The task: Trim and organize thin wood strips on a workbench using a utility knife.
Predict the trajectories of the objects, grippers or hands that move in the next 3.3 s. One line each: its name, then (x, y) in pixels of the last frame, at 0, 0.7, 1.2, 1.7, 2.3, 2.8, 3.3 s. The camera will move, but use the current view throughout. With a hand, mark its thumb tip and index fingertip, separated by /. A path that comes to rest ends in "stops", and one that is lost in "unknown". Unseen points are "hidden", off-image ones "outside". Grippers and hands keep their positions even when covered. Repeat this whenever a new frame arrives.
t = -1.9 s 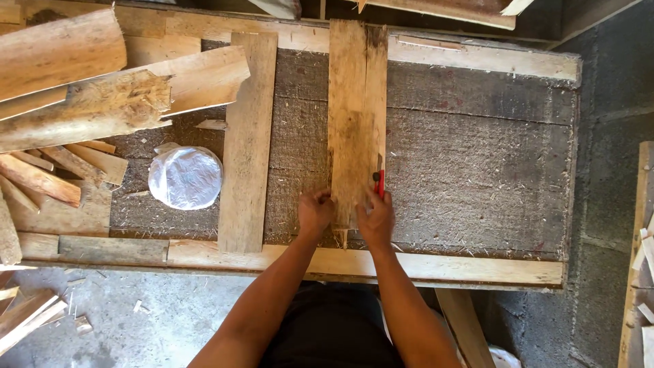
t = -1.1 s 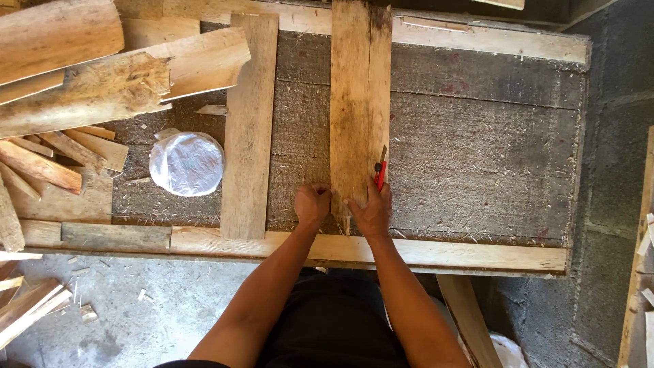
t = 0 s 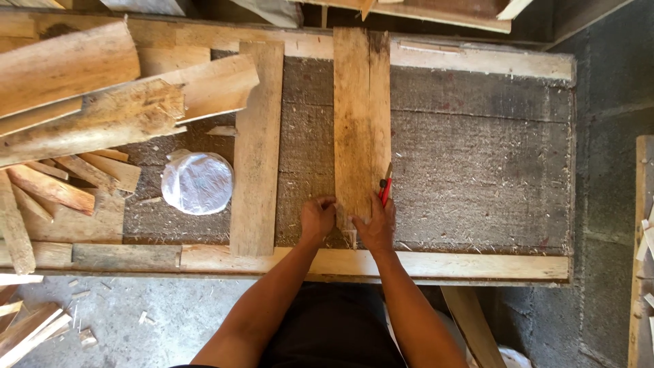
red utility knife: (386, 188) (375, 187) (232, 227) (77, 253) outside outside outside
left hand: (333, 204)/(333, 200) (279, 221)/(275, 221) (218, 219)/(225, 226) (42, 273)/(57, 281) outside outside outside
right hand: (350, 217)/(373, 190) (345, 216)/(362, 190) (238, 248)/(224, 226) (85, 276)/(70, 257) outside outside outside

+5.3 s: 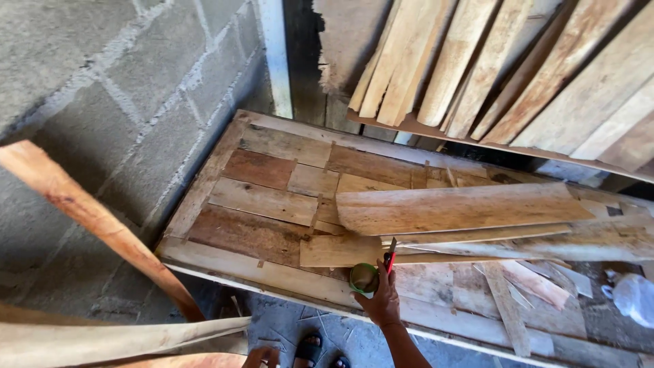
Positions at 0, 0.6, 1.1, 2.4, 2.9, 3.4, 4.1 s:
right hand: (353, 293)/(381, 258) (357, 290)/(384, 264) (354, 290)/(376, 267) (354, 291)/(375, 272) unknown

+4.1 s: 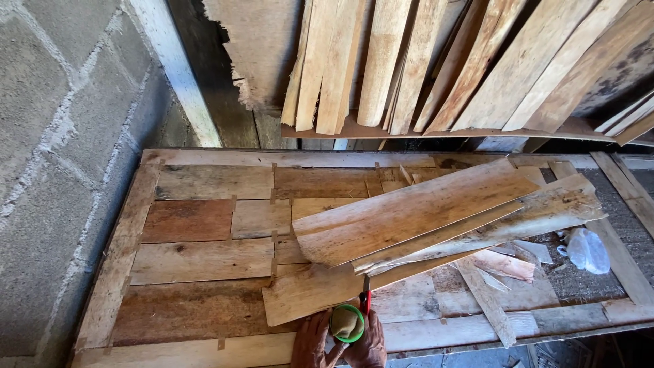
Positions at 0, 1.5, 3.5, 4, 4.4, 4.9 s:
red utility knife: (366, 297) (366, 297) hidden hidden hidden (386, 293)

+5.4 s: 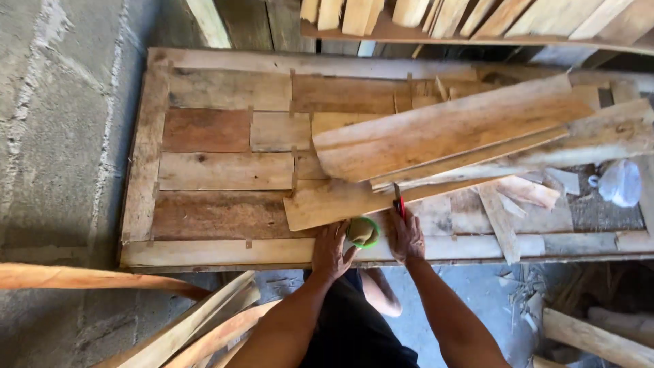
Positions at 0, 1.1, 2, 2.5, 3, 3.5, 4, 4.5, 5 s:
red utility knife: (399, 203) (398, 208) (399, 208) (398, 210) (399, 209) (398, 209) (398, 207) (399, 207) (362, 109)
right hand: (392, 229)/(393, 210) (395, 232)/(391, 213) (394, 231)/(390, 214) (394, 232)/(390, 215) (394, 232)/(390, 215) (394, 231)/(389, 213) (392, 228)/(388, 211) (395, 228)/(390, 216) (364, 132)/(362, 122)

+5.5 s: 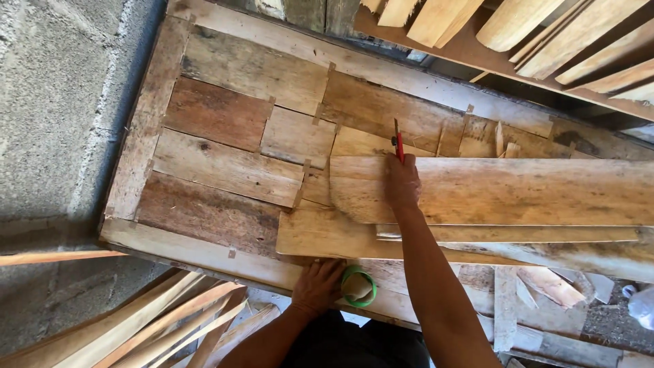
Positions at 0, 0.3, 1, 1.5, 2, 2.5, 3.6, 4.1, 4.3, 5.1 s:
red utility knife: (399, 143) (397, 144) (399, 141) (401, 138) (401, 141) (402, 142) (383, 153) stops
wide curved wood veneer sheet: (501, 192) (497, 192) (498, 189) (501, 190) (500, 190) (502, 190) (474, 168) (473, 171) (474, 167) (478, 164)
left hand: (341, 289)/(344, 262) (342, 291)/(343, 262) (343, 292)/(344, 261) (342, 292)/(343, 260) (344, 292)/(344, 262) (339, 293)/(339, 264) (358, 141)/(359, 139) (370, 140)/(366, 140) (371, 138)/(363, 139) (369, 140)/(360, 139)
right hand: (389, 170)/(389, 156) (392, 169)/(387, 158) (391, 167)/(387, 154) (389, 162)/(388, 156) (390, 163)/(388, 161) (395, 168)/(391, 156) (388, 188)/(389, 154) (386, 189)/(386, 154) (388, 189)/(387, 153) (380, 181)/(381, 152)

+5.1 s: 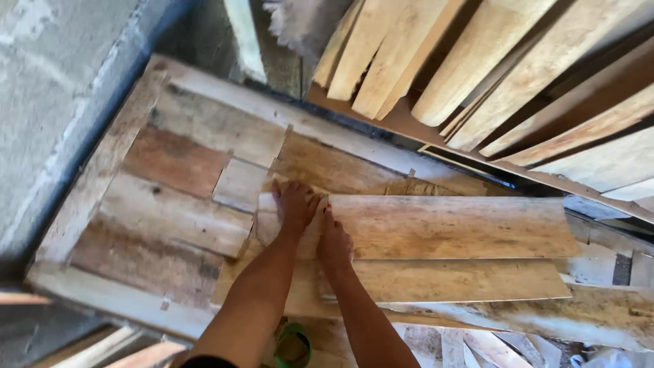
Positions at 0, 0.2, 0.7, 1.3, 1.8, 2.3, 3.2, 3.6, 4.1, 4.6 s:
red utility knife: (328, 208) (327, 208) (331, 215) (304, 312) (301, 318) (289, 314) (326, 323) (344, 323) (356, 336) (351, 333)
green cup with brown tape roll: (293, 347) (293, 347) (293, 347) (293, 347) (287, 350) (274, 348) (310, 336) (315, 331) stops
wide curved wood veneer sheet: (421, 226) (421, 227) (423, 227) (411, 231) stops
left hand: (318, 197)/(310, 196) (320, 195)/(312, 195) (320, 196)/(311, 195) (291, 222)/(281, 202) (234, 295)/(209, 266) (224, 313)/(198, 283) (218, 308)/(195, 284) stops
right hand: (327, 237)/(329, 209) (327, 234)/(330, 208) (327, 246)/(327, 224) outside/(298, 312) outside/(292, 329) outside/(279, 324) (300, 366)/(315, 325) (310, 362)/(334, 327) (315, 355)/(343, 332) (317, 347)/(343, 333)

